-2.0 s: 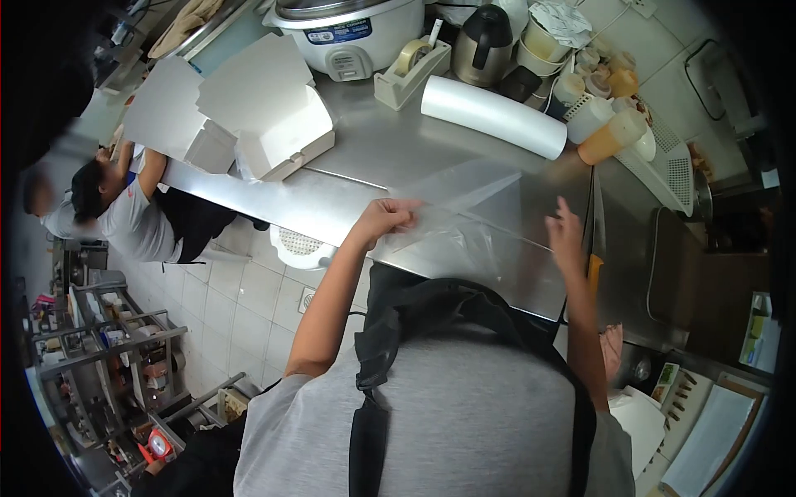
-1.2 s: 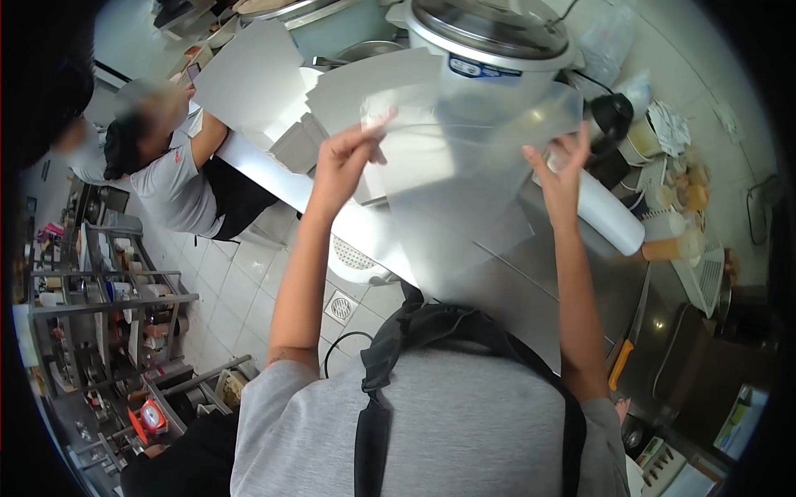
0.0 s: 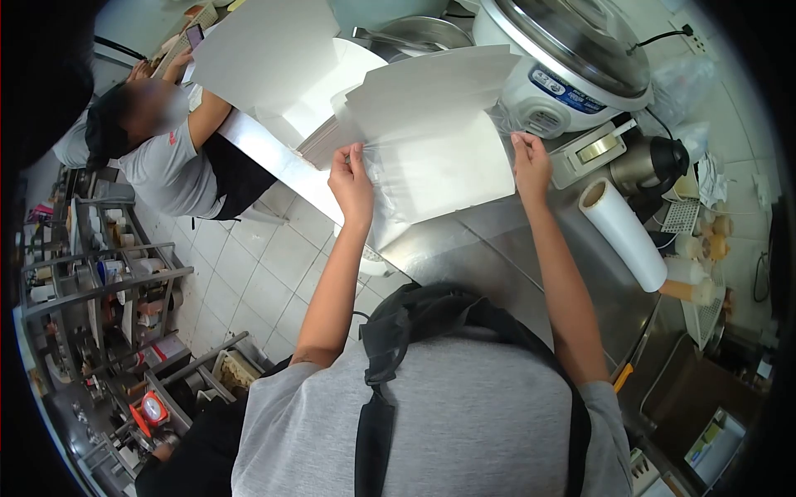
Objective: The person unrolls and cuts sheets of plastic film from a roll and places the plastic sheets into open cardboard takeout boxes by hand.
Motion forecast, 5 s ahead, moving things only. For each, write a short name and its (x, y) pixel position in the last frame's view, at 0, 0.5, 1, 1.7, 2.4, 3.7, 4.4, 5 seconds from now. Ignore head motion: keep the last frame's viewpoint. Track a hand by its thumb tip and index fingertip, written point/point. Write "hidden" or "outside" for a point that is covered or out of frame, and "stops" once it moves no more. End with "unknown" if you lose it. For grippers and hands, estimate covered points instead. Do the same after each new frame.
clear plastic sheet: (435, 176) (436, 175) (441, 172) (446, 178) (442, 181) (440, 176) (436, 187) (445, 193)
left hand: (356, 144)/(361, 152) (360, 154)/(353, 152) (446, 181)/(450, 144) (439, 176)/(437, 141) (408, 191)/(429, 170) (369, 132)/(349, 112) (359, 192)/(377, 181) (416, 255)/(423, 237)
right hand: (514, 136)/(511, 137) (513, 133)/(513, 133) (511, 141)/(515, 140) (465, 159)/(454, 135) (460, 185)/(462, 153) (507, 130)/(513, 125) (521, 167)/(520, 167) (532, 183)/(525, 186)

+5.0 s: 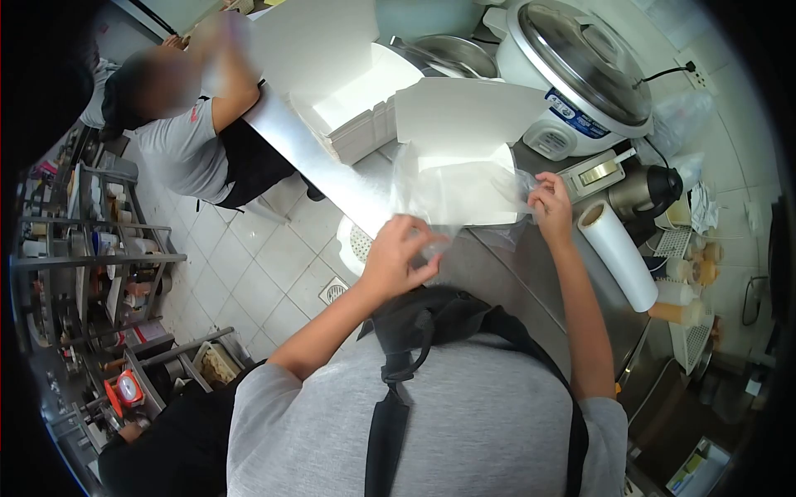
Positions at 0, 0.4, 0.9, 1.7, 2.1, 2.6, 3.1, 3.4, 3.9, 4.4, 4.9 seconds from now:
clear plastic sheet: (460, 195) (469, 190) (453, 178) (455, 171) (457, 166) (452, 180) stops
white cardboard takeout box: (463, 162) (463, 162) (458, 154) (452, 143) (456, 140) (454, 149) (454, 154) stops
left hand: (429, 248)/(439, 230) (444, 209)/(425, 166) (447, 204)/(442, 185) (431, 140)/(439, 103) (436, 126)/(449, 102) (460, 237)/(472, 227) (450, 202)/(471, 173) (461, 219)/(478, 187) (441, 191)/(437, 146) (448, 213)/(457, 192) (422, 166)/(423, 153)
right hand: (538, 196)/(532, 198) (528, 189)/(526, 195) (461, 172)/(462, 159) (479, 134)/(463, 92) (481, 131)/(463, 85) (490, 210)/(495, 209) (485, 222)/(491, 222) (489, 217)/(496, 213) (501, 175)/(521, 176) (511, 181)/(508, 172) (518, 147)/(504, 144)

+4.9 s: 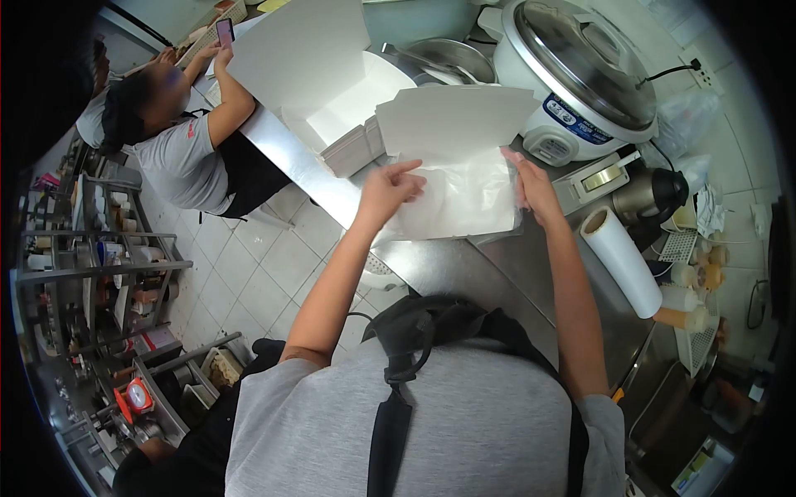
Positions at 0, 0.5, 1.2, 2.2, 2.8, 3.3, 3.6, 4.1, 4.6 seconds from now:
clear plastic sheet: (453, 196) (447, 187) (453, 191) (450, 203) (450, 207) (449, 227) (448, 230) (452, 201) (453, 200)
left hand: (418, 180)/(419, 166) (378, 159)/(375, 150) (438, 214)/(446, 179) (387, 221)/(409, 202) (393, 210)/(395, 203) (389, 241)/(392, 236) (400, 242)/(406, 237) (393, 201)/(398, 198) (390, 187)/(394, 194)
right hand: (517, 156)/(503, 153) (523, 160)/(515, 151) (465, 184)/(458, 174) (509, 236)/(490, 215) (500, 238)/(502, 236) (512, 242)/(518, 250) (510, 244)/(521, 252) (512, 213)/(523, 208) (509, 203)/(527, 207)

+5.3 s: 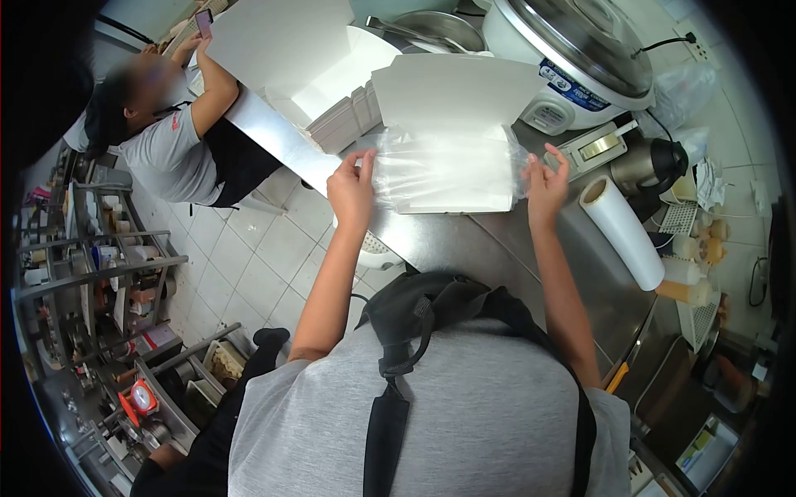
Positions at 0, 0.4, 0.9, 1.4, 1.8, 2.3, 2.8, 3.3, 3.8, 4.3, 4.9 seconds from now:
clear plastic sheet: (448, 169) (445, 167) (436, 170) (441, 163) (451, 170) (454, 167) (453, 168) (452, 165) (459, 166) (459, 169) (478, 173)
white cardboard takeout box: (450, 142) (450, 142) (450, 142) (450, 142) (450, 142) (450, 142) (450, 142) (450, 142) (456, 142) (469, 157) (474, 155)
left hand: (374, 152)/(370, 158) (372, 153)/(372, 156) (361, 150)/(358, 150) (465, 210)/(479, 191) (409, 175)/(374, 148) (404, 193)/(382, 168) (417, 192)/(409, 169) (392, 174)/(367, 146) (376, 159)/(363, 135) (381, 174)/(383, 144) (444, 210)/(467, 188)
right hand: (530, 159)/(542, 148) (517, 159)/(525, 137) (508, 156)/(538, 122) (521, 174)/(528, 137) (511, 153)/(520, 133) (522, 211)/(505, 177) (521, 167)/(516, 145) (519, 154)/(529, 122) (539, 171)/(541, 158) (545, 156)/(541, 139) (525, 190)/(519, 177)

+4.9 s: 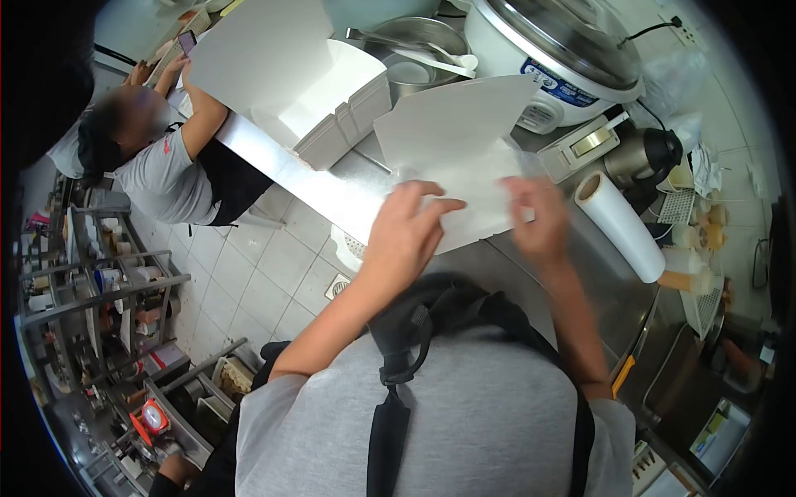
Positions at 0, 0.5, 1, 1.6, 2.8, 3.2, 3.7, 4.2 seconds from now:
clear plastic sheet: (463, 186) (469, 198) (474, 203) (466, 184) (517, 295) hidden hidden hidden
white cardboard takeout box: (460, 165) (460, 170) (460, 172) (451, 151) (524, 234) (524, 234) hidden hidden
plastic-lined white takeout box: hidden hidden hidden outside (679, 409) (441, 217) (467, 176) (444, 135)
left hand: (434, 222)/(455, 200) (459, 216)/(458, 187) (439, 239)/(445, 195) (456, 235)/(481, 198) (563, 369)/(587, 365) (405, 232)/(407, 214) (394, 226)/(385, 202) (373, 122)/(373, 100)
right hand: (515, 196)/(508, 183) (492, 197)/(481, 173) (515, 212)/(507, 168) (617, 403)/(635, 402) (638, 405)/(645, 393) (441, 290)/(418, 288) (462, 246)/(453, 233) (429, 210)/(423, 197)

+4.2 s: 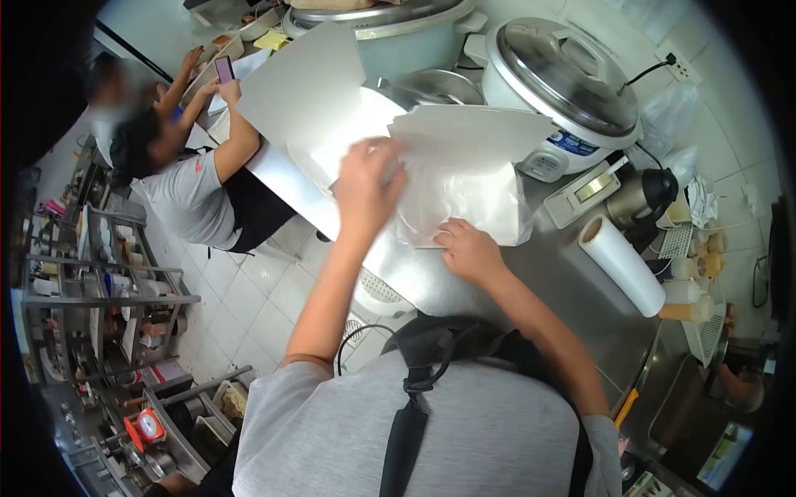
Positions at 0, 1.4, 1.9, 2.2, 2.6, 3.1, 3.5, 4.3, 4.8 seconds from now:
white cardboard takeout box: (321, 106) (317, 102) (287, 97) (303, 89) (246, 125) (358, 150) (526, 234) (468, 154) (462, 169)
left hand: (404, 170)/(405, 151) (366, 145)/(368, 140) (365, 144)/(364, 127) (356, 143)/(355, 115) (292, 127)/(294, 116) (396, 251)/(382, 228) (510, 294)/(525, 274) (481, 235)/(495, 224) (458, 226)/(457, 192)
right hand: (447, 252)/(441, 240) (491, 230)/(482, 213) (491, 221)/(486, 204) (404, 215)/(377, 190) (390, 189)/(371, 160) (483, 187)/(478, 175) (537, 194)/(521, 187) (550, 187)/(534, 175) (502, 220)/(517, 193)

